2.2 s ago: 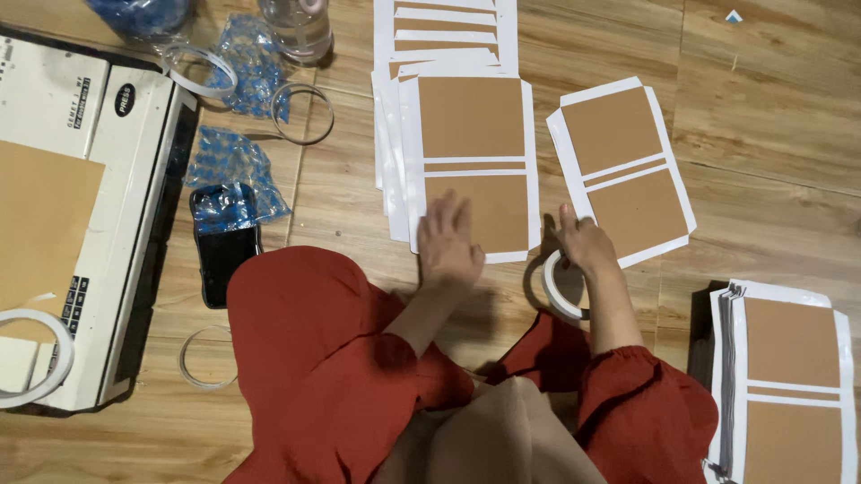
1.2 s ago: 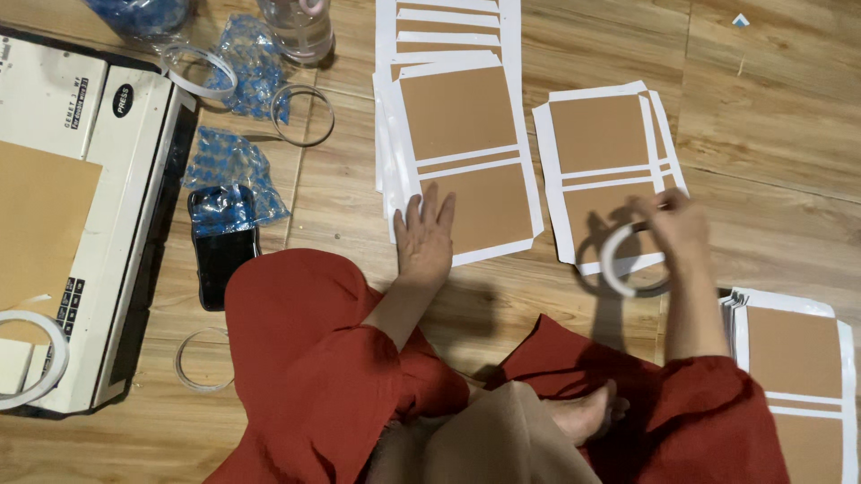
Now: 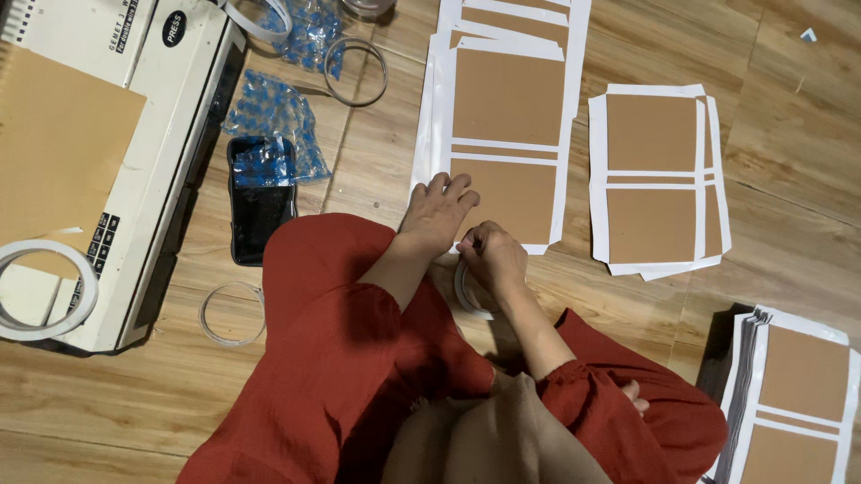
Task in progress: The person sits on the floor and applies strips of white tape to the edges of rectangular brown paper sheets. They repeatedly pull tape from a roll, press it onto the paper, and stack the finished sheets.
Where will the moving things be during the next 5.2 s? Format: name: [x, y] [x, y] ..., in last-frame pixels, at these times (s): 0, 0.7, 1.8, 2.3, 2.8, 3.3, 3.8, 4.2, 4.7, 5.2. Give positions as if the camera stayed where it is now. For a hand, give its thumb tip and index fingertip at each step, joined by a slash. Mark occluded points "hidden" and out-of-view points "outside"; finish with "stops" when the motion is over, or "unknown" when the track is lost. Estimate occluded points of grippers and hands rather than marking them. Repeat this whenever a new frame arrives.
white tape roll: [484, 286] [581, 279] [587, 290] [594, 282] [593, 241] [585, 264] [482, 285] [480, 287] [538, 278] [576, 282]
brown sheet with white border: [504, 152] [507, 152] [504, 154] [509, 154] [561, 155] [661, 184] stops
brown sheet with white border: hidden hidden hidden hidden [478, 119] [504, 144] [499, 149] stops
left hand: [441, 224]/[468, 206] [449, 229]/[469, 204] [522, 262]/[532, 241] [496, 228]/[484, 181] [520, 221]/[491, 176] [458, 232]/[489, 196] [447, 227]/[467, 214] [451, 236]/[465, 213] [454, 229]/[470, 211] [450, 222]/[466, 211]
right hand: [464, 249]/[467, 248] [551, 258]/[551, 254] [551, 251]/[545, 247] [583, 200]/[586, 227] [624, 193]/[635, 192] [605, 211]/[596, 215] [462, 248]/[465, 249] [463, 247]/[465, 250] [505, 255]/[512, 248] [546, 253]/[550, 251]

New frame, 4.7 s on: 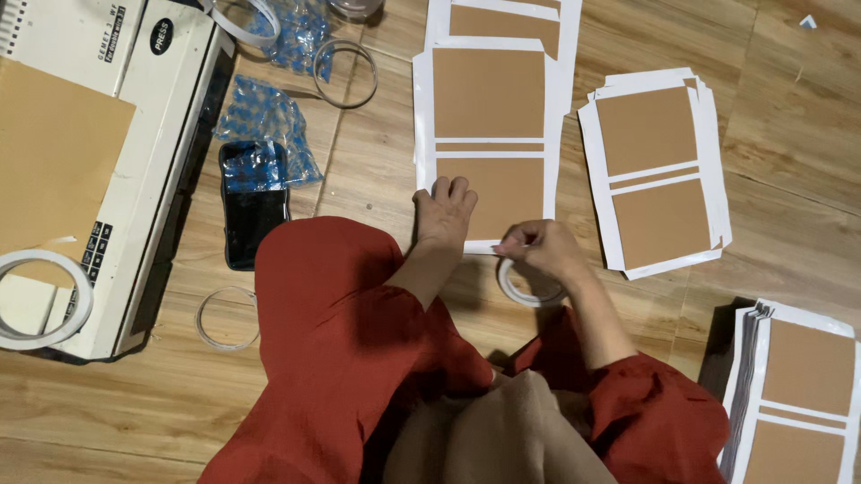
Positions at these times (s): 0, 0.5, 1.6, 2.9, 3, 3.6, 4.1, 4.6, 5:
white tape roll: [531, 276] [571, 279] [576, 279] [491, 268] [483, 272] [464, 288] [464, 288] [563, 282] [561, 286]
brown sheet with white border: [490, 147] [487, 148] [649, 152] stops
brown sheet with white border: hidden hidden hidden [491, 131] [487, 145] [486, 154] stops
left hand: [446, 228]/[461, 211] [442, 221]/[458, 211] [470, 217]/[450, 170] [435, 226]/[464, 198] [428, 235]/[460, 211] [437, 224]/[455, 221] [445, 231]/[452, 216] [438, 224]/[454, 214] [436, 227]/[454, 215]
right hand: [498, 253]/[504, 247] [540, 250]/[544, 248] [570, 199]/[576, 223] [489, 234]/[486, 230] [469, 239]/[469, 235] [452, 249]/[451, 252] [454, 246]/[455, 247] [534, 259]/[539, 255] [535, 255]/[538, 252]

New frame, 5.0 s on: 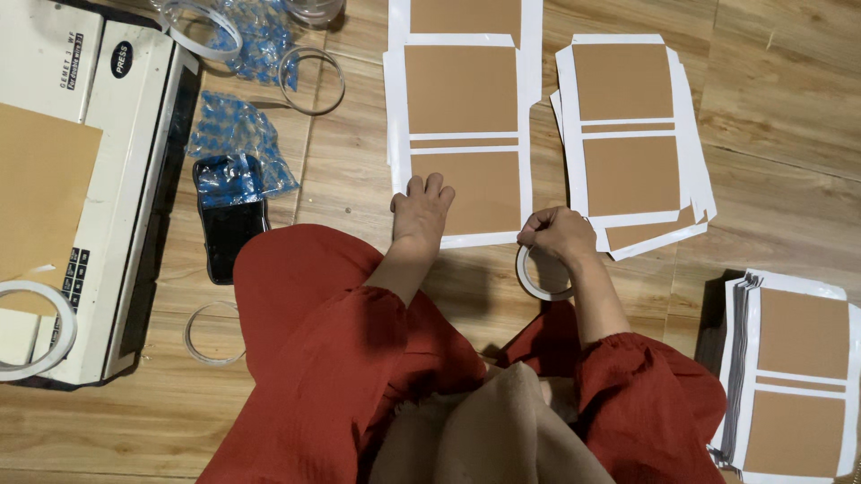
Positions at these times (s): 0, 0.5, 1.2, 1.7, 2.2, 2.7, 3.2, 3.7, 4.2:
white tape roll: [549, 269] [546, 271] [576, 261] [522, 259] [680, 226] [527, 201] [541, 241] [479, 282] [473, 283]
brown sheet with white border: [463, 142] [463, 141] [463, 143] [468, 146] [628, 124] [640, 126] stops
brown sheet with white border: hidden hidden hidden hidden [471, 76] [469, 69] [481, 133] [478, 147] [467, 149]
left hand: [420, 220]/[437, 207] [424, 219]/[439, 202] [498, 263]/[499, 234] [417, 196]/[395, 176] [528, 152]/[525, 128] [394, 109]/[370, 83] [437, 193]/[409, 166] [451, 233]/[447, 232] [446, 234]/[450, 232]
right hand: [521, 240]/[524, 237] [523, 241]/[523, 239] [560, 184]/[573, 205] [523, 192]/[541, 194] [733, 169]/[727, 166] [540, 130]/[551, 125] [540, 179]/[556, 177] [462, 251]/[462, 248] [455, 250]/[455, 249]

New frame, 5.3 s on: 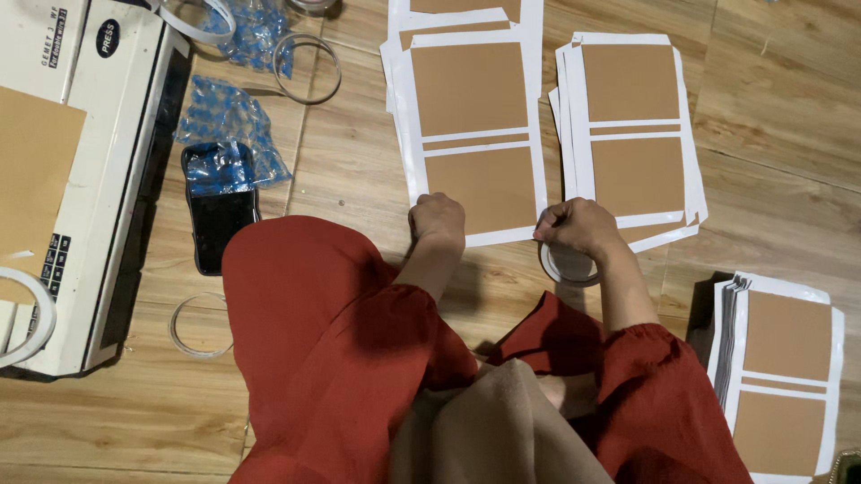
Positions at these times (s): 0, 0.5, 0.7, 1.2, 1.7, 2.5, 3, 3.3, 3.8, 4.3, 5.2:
white tape roll: [570, 257] [576, 257] [575, 257] [591, 247] [544, 259] [540, 251] [671, 208] [638, 236] [466, 288] [468, 287] [548, 270]
brown sheet with white border: [476, 141] [475, 142] [474, 140] [473, 143] [473, 145] [504, 159] [618, 125] [638, 147] stops
brown sheet with white border: [455, 26] [455, 26] [455, 26] [455, 26] [455, 26] [455, 26] [455, 26] [471, 132] [455, 155] stops
left hand: [440, 224]/[440, 220] [440, 222]/[441, 219] [505, 221]/[504, 229] [511, 263]/[516, 246] [442, 205]/[411, 174] [470, 182]/[455, 168] [551, 145]/[555, 113] [460, 204]/[475, 163] [425, 237]/[427, 228] [428, 252]/[430, 226] [423, 238]/[431, 225]
right hand: [539, 239]/[542, 236] [537, 234]/[540, 230] [536, 233]/[545, 228] [540, 230]/[537, 219] [540, 174]/[556, 190] [552, 191]/[569, 189] [693, 142]/[699, 153] [666, 158]/[652, 189] [437, 255]/[447, 258] [445, 255]/[450, 256] [519, 248]/[518, 246]

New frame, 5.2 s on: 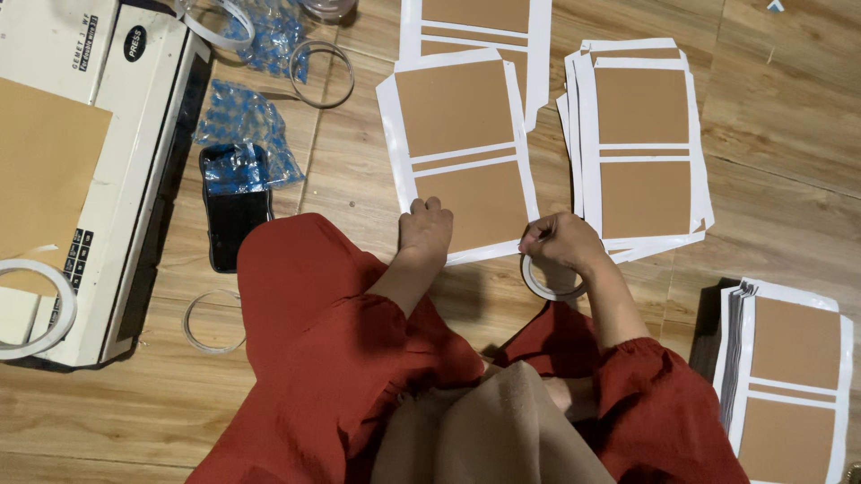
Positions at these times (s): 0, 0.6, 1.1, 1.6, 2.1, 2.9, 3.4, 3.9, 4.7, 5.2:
white tape roll: [554, 272] [562, 268] [561, 268] [558, 273] [577, 281] [536, 286] [599, 278] [544, 245] [679, 215] [532, 111]
brown sheet with white border: [464, 159] [463, 159] [464, 160] [462, 159] [458, 160] [456, 160] [456, 162] [456, 163] [672, 146] [672, 146]
left hand: [431, 240]/[439, 227] [432, 239]/[438, 228] [434, 233]/[438, 226] [504, 253]/[510, 242] [498, 255]/[506, 241] [504, 255]/[513, 236] [507, 251]/[517, 234] [420, 189]/[382, 168] [409, 125]/[400, 105] [418, 22]/[393, 1]
right hand: [526, 249]/[525, 248] [531, 246]/[535, 242] [531, 244]/[533, 241] [532, 245]/[533, 239] [539, 240]/[533, 237] [532, 238]/[534, 233] [623, 210]/[621, 216] [532, 160]/[547, 164] [713, 146]/[733, 142] [538, 41]/[545, 43]

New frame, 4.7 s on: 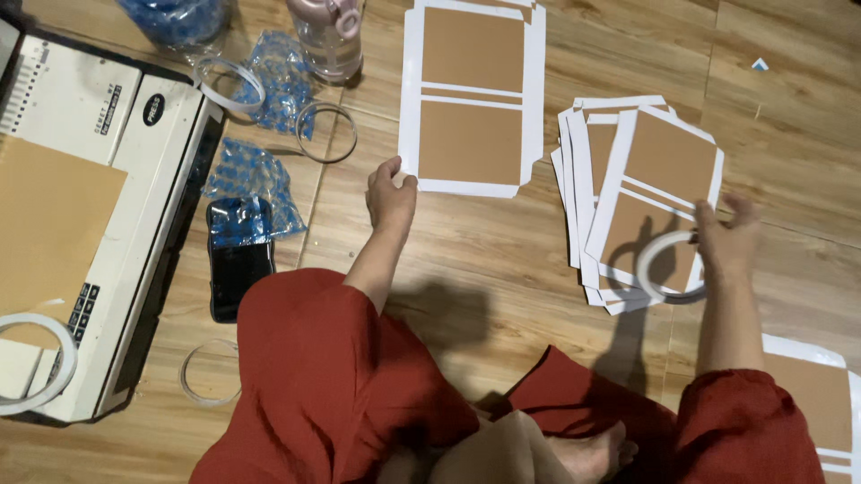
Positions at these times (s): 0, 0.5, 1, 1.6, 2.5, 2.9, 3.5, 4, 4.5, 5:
white tape roll: [673, 266] [526, 164] [532, 261] [472, 342] [464, 346] [557, 335] [559, 334] [559, 336] [580, 335] [568, 341]
small stack of brown sheets with white borders: [471, 97] [469, 92] [473, 195] [474, 203] [478, 203] [475, 204] [474, 204] [475, 203] [474, 204] [476, 210]
left hand: [407, 180]/[398, 160] [417, 83]/[394, 64] [422, 208]/[397, 179] [433, 291]/[436, 295] [444, 291]/[439, 276] [435, 280]/[434, 275] [432, 274]/[431, 274] [511, 311]/[516, 294] [503, 320]/[513, 290] [454, 270]/[427, 231]
right hand: [702, 201]/[721, 197] [530, 101]/[537, 102] [528, 206]/[533, 198] [455, 307]/[457, 304] [443, 309]/[455, 305] [526, 314]/[528, 310] [531, 304]/[534, 303] [532, 306]/[535, 299] [554, 294]/[550, 291] [562, 261]/[575, 275]

